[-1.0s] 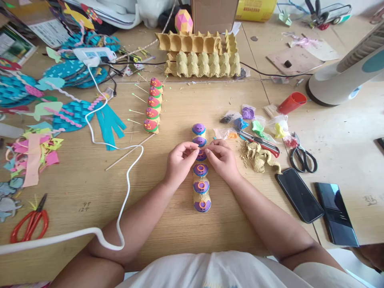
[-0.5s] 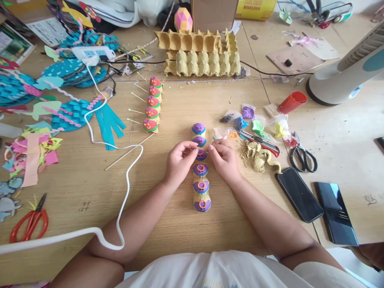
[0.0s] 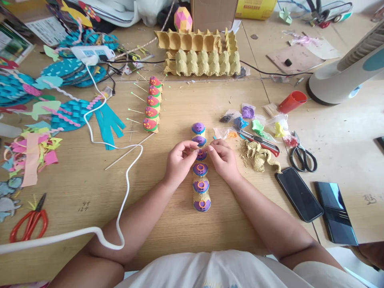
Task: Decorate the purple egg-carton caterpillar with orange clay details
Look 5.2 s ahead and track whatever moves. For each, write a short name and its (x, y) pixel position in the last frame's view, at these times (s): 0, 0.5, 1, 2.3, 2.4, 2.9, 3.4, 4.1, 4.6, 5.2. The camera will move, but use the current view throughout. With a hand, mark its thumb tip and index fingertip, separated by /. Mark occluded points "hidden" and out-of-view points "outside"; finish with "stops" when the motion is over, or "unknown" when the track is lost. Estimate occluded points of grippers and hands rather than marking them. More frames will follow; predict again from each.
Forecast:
left hand: (197, 150)/(197, 145) (198, 150)/(196, 144) (195, 151)/(197, 145) (194, 146)/(198, 146) (195, 146)/(198, 146) (193, 148)/(201, 146) (182, 143)/(194, 145) (185, 144)/(196, 147) (190, 144)/(191, 144) (187, 142)/(189, 139)
right hand: (208, 146)/(200, 151) (207, 148)/(198, 152) (207, 147)/(199, 148) (207, 146)/(202, 157) (208, 146)/(202, 156) (211, 144)/(203, 149) (212, 144)/(205, 152) (212, 143)/(205, 152) (214, 145)/(213, 139) (226, 141)/(227, 128)

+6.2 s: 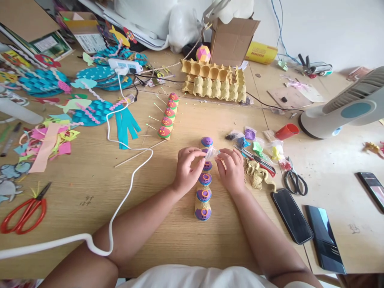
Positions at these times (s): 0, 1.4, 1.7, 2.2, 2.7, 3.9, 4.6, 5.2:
small clear plastic bag of orange clay: (212, 154) (214, 158) (214, 161) (213, 160) (209, 163) (212, 164) (211, 165) (214, 168)
left hand: (203, 158)/(205, 156) (207, 162)/(211, 158) (207, 162)/(209, 161) (208, 161)/(214, 163) (206, 162)/(208, 163) (207, 161)/(210, 166) (213, 167)/(216, 164) (208, 166)/(217, 166)
right hand: (218, 159)/(215, 158) (224, 158)/(225, 147) (225, 160)/(216, 161) (222, 159)/(220, 162) (217, 165)/(217, 167) (214, 166)/(216, 163) (220, 163)/(216, 161) (222, 160)/(223, 166)

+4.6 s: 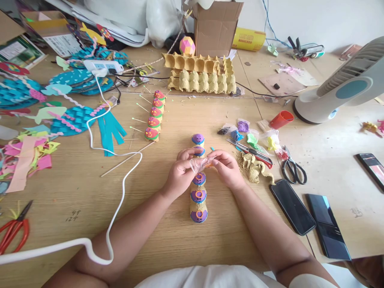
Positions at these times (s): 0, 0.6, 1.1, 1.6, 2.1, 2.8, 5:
left hand: (204, 165)/(208, 161) (199, 164)/(209, 163) (197, 165)/(208, 161) (200, 167)/(211, 163) (196, 166)/(208, 162) (197, 167)/(209, 161) (204, 171)/(209, 162)
right hand: (211, 160)/(208, 158) (212, 156)/(215, 162) (214, 158)/(210, 157) (212, 159)/(216, 165) (215, 159)/(210, 159) (211, 158)/(215, 162) (208, 163)/(211, 161)

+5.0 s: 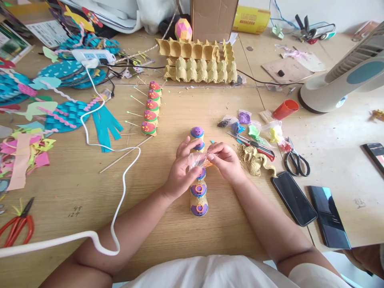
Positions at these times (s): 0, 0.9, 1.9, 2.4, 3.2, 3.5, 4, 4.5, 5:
left hand: (204, 165)/(209, 156) (203, 161)/(209, 158) (200, 159)/(206, 154) (192, 154)/(204, 156) (207, 164)/(207, 158) (202, 159)/(206, 155) (198, 156)/(202, 155) stops

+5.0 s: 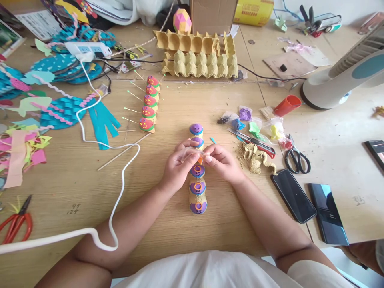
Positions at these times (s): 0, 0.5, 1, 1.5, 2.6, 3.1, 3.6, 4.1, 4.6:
left hand: (198, 153)/(204, 157) (197, 153)/(203, 153) (203, 160)/(204, 151) (202, 156)/(201, 153) (198, 154)/(203, 151) (201, 158)/(204, 153) (201, 158)/(203, 155) (202, 159)/(203, 153) (199, 157)/(204, 151)

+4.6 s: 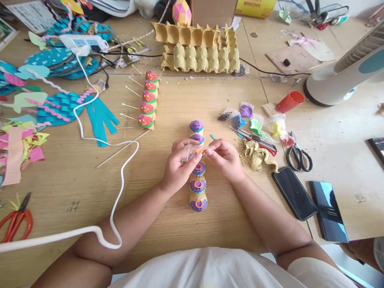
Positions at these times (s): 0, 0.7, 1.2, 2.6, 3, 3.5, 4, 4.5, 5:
small clear plastic bag of orange clay: (196, 152) (196, 154) (196, 154) (195, 153) (196, 155) (200, 164) (202, 170) (200, 168) (200, 163)
thin teal sculpting tool: (213, 137) (213, 137) (213, 137) (214, 139) (212, 137) (213, 136) (216, 142) (217, 143) (214, 139)
left hand: (200, 154)/(204, 148) (204, 155)/(203, 149) (205, 158)/(205, 149) (198, 152)/(201, 152) (199, 155)/(202, 157) (203, 164)/(207, 167) (200, 166)/(204, 172) (199, 165)/(204, 169) (200, 164)/(208, 158)
right hand: (206, 151)/(210, 153) (203, 153)/(209, 156) (208, 152)/(211, 157) (204, 159)/(204, 163) (216, 152)/(208, 153) (208, 160)/(199, 155) (204, 162)/(204, 164) (199, 178)/(205, 164) (203, 165)/(209, 159)

